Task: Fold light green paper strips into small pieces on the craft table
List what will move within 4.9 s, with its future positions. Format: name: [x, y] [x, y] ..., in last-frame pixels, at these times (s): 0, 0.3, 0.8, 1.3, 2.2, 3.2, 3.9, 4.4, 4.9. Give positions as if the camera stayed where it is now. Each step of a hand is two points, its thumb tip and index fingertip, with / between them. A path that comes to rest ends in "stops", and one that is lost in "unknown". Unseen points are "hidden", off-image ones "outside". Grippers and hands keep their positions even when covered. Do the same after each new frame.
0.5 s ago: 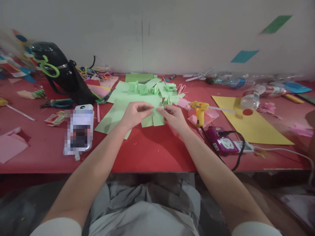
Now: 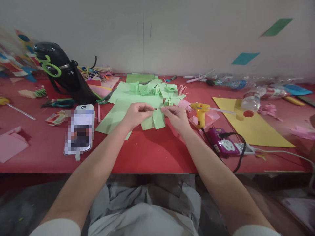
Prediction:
light green folded paper strip: [154, 119] [153, 119] [151, 126] [150, 125] [155, 113] [155, 117] [155, 115] [158, 113] [158, 113]
left hand: [155, 113]/[154, 111] [153, 111]/[152, 109] [156, 115]/[151, 116] [154, 111]/[151, 114] [150, 110]/[151, 103] [155, 111]/[156, 109] [155, 107]/[151, 110] [161, 115]/[152, 117] [158, 114]/[152, 119]
right hand: [162, 108]/[161, 114] [160, 108]/[161, 115] [155, 115]/[156, 120] [155, 116]/[158, 121] [160, 111]/[158, 113] [158, 110]/[157, 112] [160, 109]/[158, 111] [164, 105]/[162, 109] [164, 106]/[163, 109]

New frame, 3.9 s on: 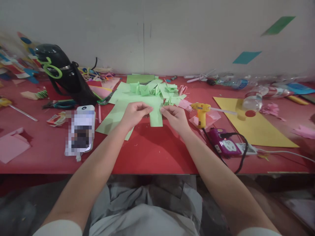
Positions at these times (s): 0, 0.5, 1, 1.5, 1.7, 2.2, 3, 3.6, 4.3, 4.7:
left hand: [155, 108]/[151, 111] [162, 115]/[152, 117] [159, 114]/[152, 119] [157, 109]/[149, 116] [154, 108]/[146, 114] [155, 108]/[146, 115] [155, 105]/[143, 115] [156, 107]/[155, 111] [151, 112]/[150, 105] [155, 116]/[152, 106]
right hand: [160, 109]/[159, 112] [165, 106]/[163, 109] [164, 106]/[163, 109] [157, 111]/[162, 117] [157, 112]/[160, 117] [156, 114]/[162, 120] [157, 112]/[160, 120] [158, 111]/[158, 113] [158, 112]/[160, 110] [162, 109]/[164, 105]

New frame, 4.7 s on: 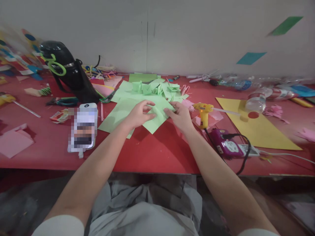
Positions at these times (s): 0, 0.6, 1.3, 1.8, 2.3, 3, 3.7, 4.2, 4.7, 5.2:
light green folded paper strip: [157, 115] [158, 118] [156, 117] [155, 119] [160, 121] [157, 112] [162, 123] [158, 115] [163, 120] [160, 108]
left hand: [157, 116]/[155, 105] [157, 118]/[159, 110] [152, 115]/[157, 109] [154, 111]/[155, 110] [158, 108]/[160, 112] [153, 101]/[153, 107] [163, 118]/[160, 107] [154, 110]/[153, 108] [162, 114]/[159, 120] [155, 109]/[155, 112]
right hand: [164, 109]/[166, 105] [166, 108]/[168, 106] [165, 109]/[166, 109] [162, 112]/[161, 111] [160, 113]/[164, 119] [166, 105]/[168, 104] [160, 114]/[161, 119] [162, 111]/[162, 113] [161, 113]/[158, 112] [167, 107]/[167, 110]

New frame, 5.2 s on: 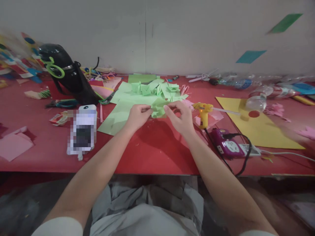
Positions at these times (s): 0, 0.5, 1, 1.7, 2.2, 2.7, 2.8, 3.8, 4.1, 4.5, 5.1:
light green folded paper strip: [159, 109] [162, 115] [161, 113] [158, 109] [160, 109] [156, 112] [157, 111] [158, 110] [158, 110] [162, 117] [162, 116]
left hand: [154, 110]/[154, 113] [159, 111]/[156, 114] [157, 109]/[156, 111] [154, 104]/[153, 107] [155, 105]/[153, 109] [157, 108]/[154, 108] [157, 109]/[155, 106] [155, 110]/[154, 107] [155, 110]/[153, 108] [159, 114]/[157, 112] [157, 110]/[155, 112]
right hand: [166, 107]/[167, 110] [161, 112]/[159, 112] [161, 112]/[156, 111] [161, 109]/[158, 107] [160, 109]/[158, 111] [159, 114]/[158, 115] [159, 114]/[158, 114] [161, 112]/[160, 110] [161, 110]/[161, 111] [159, 110]/[158, 110] [159, 111]/[158, 111]

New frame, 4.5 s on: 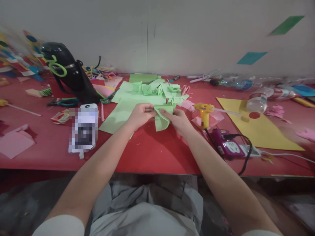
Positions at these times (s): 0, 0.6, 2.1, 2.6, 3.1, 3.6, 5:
light green folded paper strip: [163, 117] [163, 116] [161, 114] [160, 116] [156, 112] [156, 111] [161, 108]
left hand: [160, 114]/[159, 112] [158, 109]/[157, 111] [160, 109]/[155, 112] [161, 111]/[156, 114] [157, 109]/[155, 110] [157, 108]/[152, 111] [160, 108]/[157, 114]
right hand: [160, 110]/[159, 110] [160, 110]/[159, 111] [159, 111]/[158, 112] [159, 113]/[158, 113] [161, 112]/[162, 116] [162, 110]/[163, 115] [167, 105]/[166, 103]

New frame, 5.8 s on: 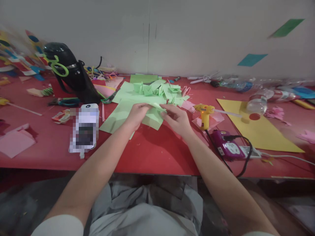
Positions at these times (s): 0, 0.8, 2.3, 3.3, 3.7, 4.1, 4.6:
light green folded paper strip: [154, 116] [157, 119] [161, 118] [159, 119] [155, 121] stops
left hand: [154, 105]/[155, 107] [159, 114]/[163, 110] [157, 113]/[163, 111] [157, 112]/[161, 111] [155, 114]/[159, 113] [156, 116]/[159, 116] [155, 112]/[158, 111]
right hand: [162, 113]/[159, 106] [162, 112]/[163, 108] [165, 109]/[167, 111] [164, 110]/[166, 112] [162, 118]/[164, 119] [162, 115]/[163, 120] [156, 118]/[156, 116]

